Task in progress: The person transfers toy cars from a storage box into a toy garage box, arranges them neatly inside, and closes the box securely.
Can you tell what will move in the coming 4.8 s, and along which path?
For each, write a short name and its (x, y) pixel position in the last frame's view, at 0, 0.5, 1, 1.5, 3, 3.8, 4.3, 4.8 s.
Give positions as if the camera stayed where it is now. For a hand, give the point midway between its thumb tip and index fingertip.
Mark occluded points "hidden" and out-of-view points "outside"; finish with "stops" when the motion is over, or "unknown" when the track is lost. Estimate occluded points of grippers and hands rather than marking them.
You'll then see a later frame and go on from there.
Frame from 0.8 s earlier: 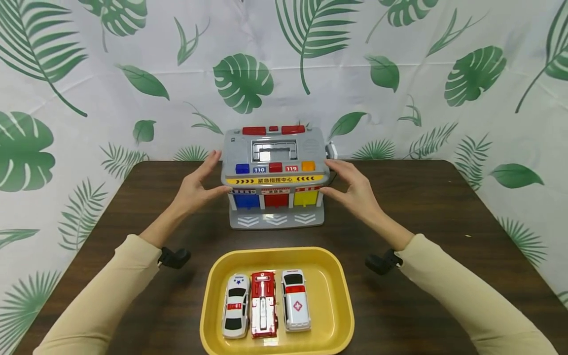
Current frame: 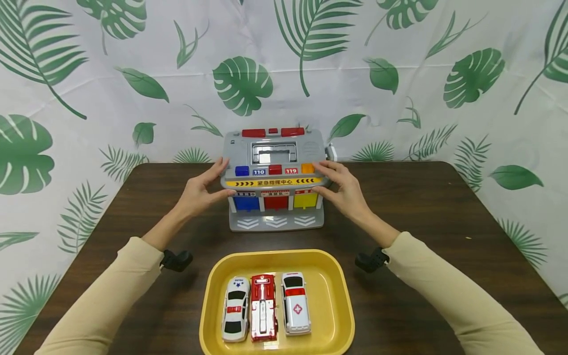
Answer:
right hand: (317, 178) (317, 178) (317, 178) (316, 178) (328, 180) (319, 259) (309, 294) (303, 297)

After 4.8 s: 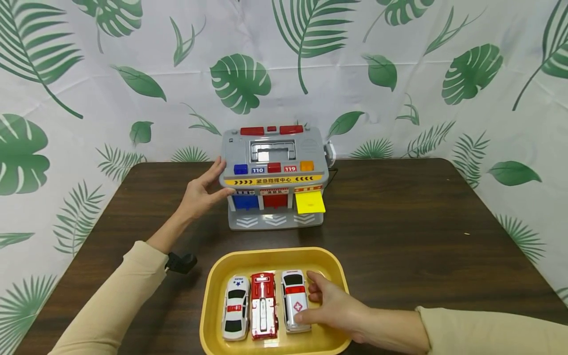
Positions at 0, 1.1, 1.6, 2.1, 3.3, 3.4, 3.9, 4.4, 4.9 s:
white toy ambulance: (296, 301) (291, 298) (291, 293) (292, 282) (347, 210) (349, 209) (343, 218) (332, 222) (320, 224)
right hand: (303, 295) (296, 297) (294, 298) (298, 289) (353, 216) (355, 215) (350, 222) (339, 225) (327, 223)

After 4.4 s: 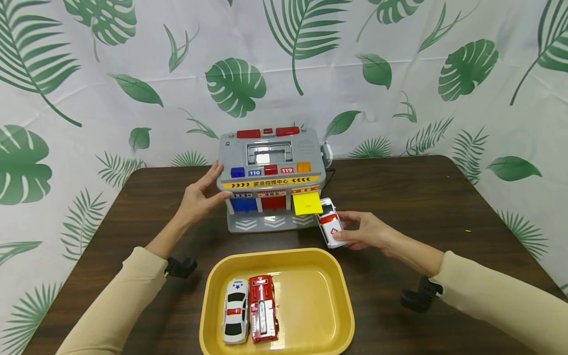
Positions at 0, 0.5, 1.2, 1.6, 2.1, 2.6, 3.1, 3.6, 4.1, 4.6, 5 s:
white toy ambulance: (330, 222) (319, 225) (313, 224) (312, 224) (310, 222) (308, 219) (305, 218) hidden hidden hidden hidden
right hand: (337, 225) (325, 223) (319, 217) (318, 217) (319, 216) (320, 215) (319, 213) (321, 206) (324, 204) (325, 191) (322, 195)

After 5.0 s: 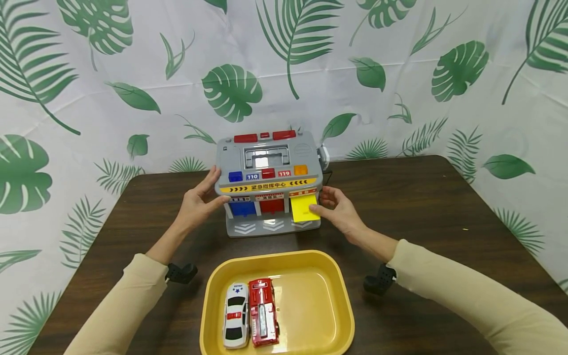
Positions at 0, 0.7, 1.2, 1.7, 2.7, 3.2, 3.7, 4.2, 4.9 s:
yellow toy garage door: (304, 208) (303, 209) (302, 207) (302, 205) (300, 202) (299, 202) (298, 202) (291, 205) (291, 205)
right hand: (319, 197) (316, 200) (312, 200) (311, 200) (312, 201) (313, 200) (314, 200) (332, 181) (286, 180)

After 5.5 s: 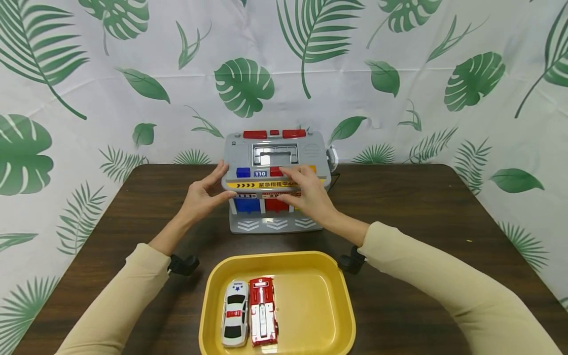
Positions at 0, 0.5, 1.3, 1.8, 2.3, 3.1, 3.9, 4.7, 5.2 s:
right hand: (282, 183) (281, 181) (281, 181) (281, 181) (281, 181) (287, 182) (287, 262) (268, 301) (268, 306)

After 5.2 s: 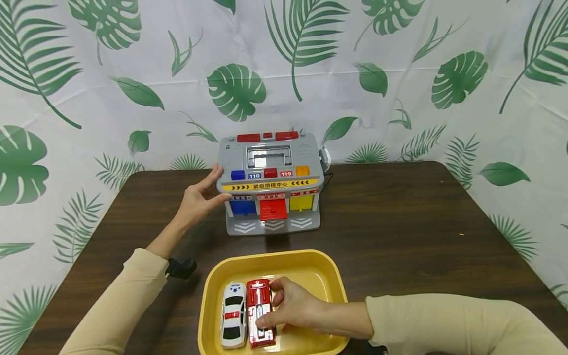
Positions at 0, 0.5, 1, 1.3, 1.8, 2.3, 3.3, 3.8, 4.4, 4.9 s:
red toy fire truck: (260, 312) (260, 314) (259, 309) (263, 302) (271, 269) (303, 224) (310, 224) (300, 225) (290, 226) (286, 227)
right hand: (264, 305) (265, 305) (265, 310) (270, 305) (280, 270) (312, 226) (318, 222) (307, 223) (298, 222) (292, 221)

